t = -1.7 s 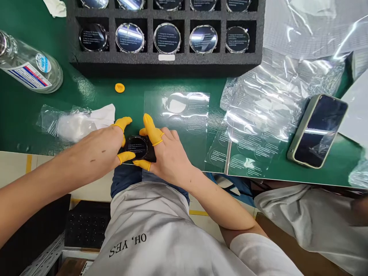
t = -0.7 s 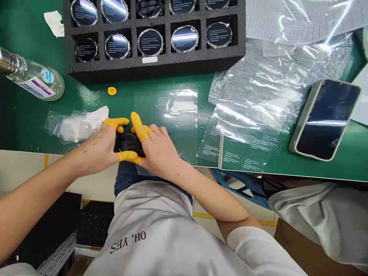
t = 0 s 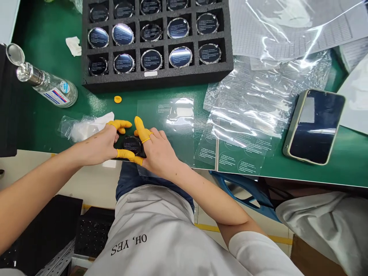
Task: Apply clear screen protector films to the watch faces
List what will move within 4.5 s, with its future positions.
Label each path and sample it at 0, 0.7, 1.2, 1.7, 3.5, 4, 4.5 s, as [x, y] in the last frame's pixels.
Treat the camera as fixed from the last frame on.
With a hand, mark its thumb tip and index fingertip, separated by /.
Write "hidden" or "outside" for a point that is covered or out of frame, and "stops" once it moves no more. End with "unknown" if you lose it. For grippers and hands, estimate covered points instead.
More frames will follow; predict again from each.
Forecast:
round black smartwatch: [132, 146] [141, 129] [138, 138] [140, 134] outside outside outside
left hand: [135, 155]/[130, 131] [145, 133]/[122, 133] [140, 144]/[119, 145] [147, 140]/[121, 141] outside unknown
right hand: [131, 155]/[133, 139] [146, 129]/[137, 106] [144, 130]/[134, 124] [145, 128]/[137, 120] [162, 132]/[170, 102] [161, 131]/[166, 104] [160, 131]/[163, 106]

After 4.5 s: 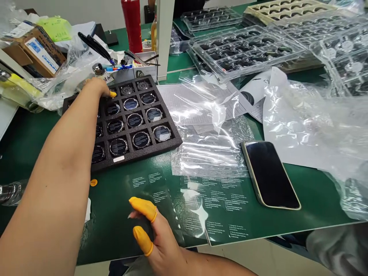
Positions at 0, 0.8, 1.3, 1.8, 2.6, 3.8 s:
round black smartwatch: [112, 94] [117, 234] [127, 229] [118, 233] [116, 237] [117, 237]
white cleaning wipe: [88, 209] [88, 209] [88, 209] [88, 209] [106, 234] [105, 247]
left hand: [114, 92]/[104, 90] [100, 253]/[108, 246] [107, 237]/[120, 227] [40, 247]/[42, 226] [102, 239]/[103, 236] [92, 254]/[98, 260]
right hand: [134, 233]/[132, 205] [117, 250]/[110, 208] [119, 247]/[120, 213] [118, 250]/[113, 209] [112, 254]/[111, 213] [109, 256]/[115, 211]

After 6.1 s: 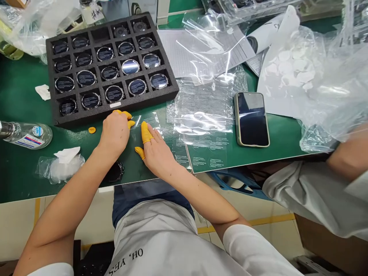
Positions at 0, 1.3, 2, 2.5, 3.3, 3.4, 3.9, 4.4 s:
round clear printed protector film: [137, 123] [111, 172] [114, 172] stops
left hand: [125, 124]/[128, 121] [103, 168]/[105, 168] [106, 168]/[109, 168] stops
right hand: [138, 149]/[140, 145] [116, 187]/[109, 148] [114, 185]/[113, 151] stops

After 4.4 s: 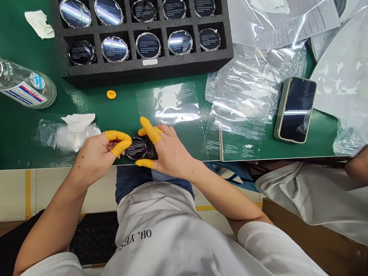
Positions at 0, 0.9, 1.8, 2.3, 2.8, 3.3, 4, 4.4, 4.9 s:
left hand: [129, 143]/[129, 142] [131, 143]/[129, 142] [130, 172]/[129, 160] [145, 177]/[140, 159] [146, 177]/[143, 161] [135, 169]/[135, 162] [141, 174]/[142, 158] [136, 161]/[137, 156] [126, 164]/[126, 153]

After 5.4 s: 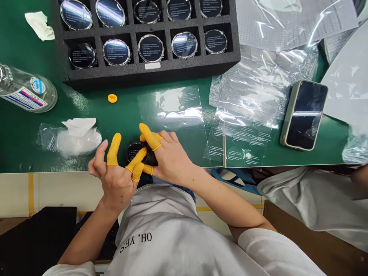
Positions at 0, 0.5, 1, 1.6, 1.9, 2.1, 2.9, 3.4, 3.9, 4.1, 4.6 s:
round black smartwatch: [136, 153] [137, 154] [136, 152] [141, 158] [144, 168] [144, 176] [140, 176] [141, 174] [138, 172] [138, 175] [138, 176]
round clear printed protector film: [135, 153] [137, 154] [139, 155] [141, 156] [144, 164] [143, 169] [140, 168] hidden hidden hidden hidden
left hand: [139, 163]/[140, 155] [123, 160]/[125, 156] [136, 157]/[131, 153] [133, 156]/[134, 141] [139, 165]/[135, 150] [140, 170]/[136, 157] [132, 171]/[137, 155] [146, 184]/[135, 162] [136, 180]/[128, 157] [139, 182]/[129, 162] [142, 182]/[130, 163]
right hand: [134, 164]/[135, 133] [134, 167]/[135, 131] [134, 166]/[135, 134] [137, 171]/[136, 137] [139, 179]/[139, 160] [139, 185]/[143, 166] [135, 188]/[160, 162] [141, 192]/[125, 163] [138, 188]/[123, 154] [138, 191]/[122, 163] [140, 190]/[123, 161]

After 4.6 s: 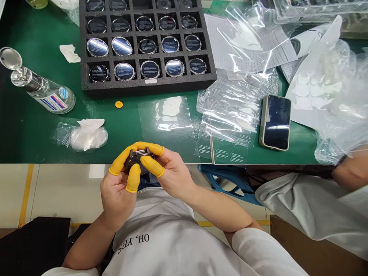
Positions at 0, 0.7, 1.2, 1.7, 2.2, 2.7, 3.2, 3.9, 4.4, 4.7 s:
round black smartwatch: [139, 160] outside outside outside outside outside outside hidden hidden hidden
round black smartwatch: [165, 3] [165, 3] [165, 3] outside [142, 137] [145, 145] [140, 147] [137, 151] [140, 151] [137, 150]
white cleaning wipe: [91, 125] [91, 125] [91, 125] [91, 125] [91, 125] [91, 125] [91, 125] [135, 150] [140, 153] [142, 155]
left hand: [141, 165]/[133, 150] outside outside outside [132, 139]/[144, 133] [134, 146]/[142, 131] unknown
right hand: [140, 162]/[128, 147] [161, 144]/[163, 119] [161, 150]/[166, 123] [166, 143]/[167, 119] [151, 153]/[167, 111] [139, 155]/[139, 120] [137, 157]/[144, 118] [136, 161]/[138, 122] [134, 160]/[135, 125] [132, 157]/[135, 125]

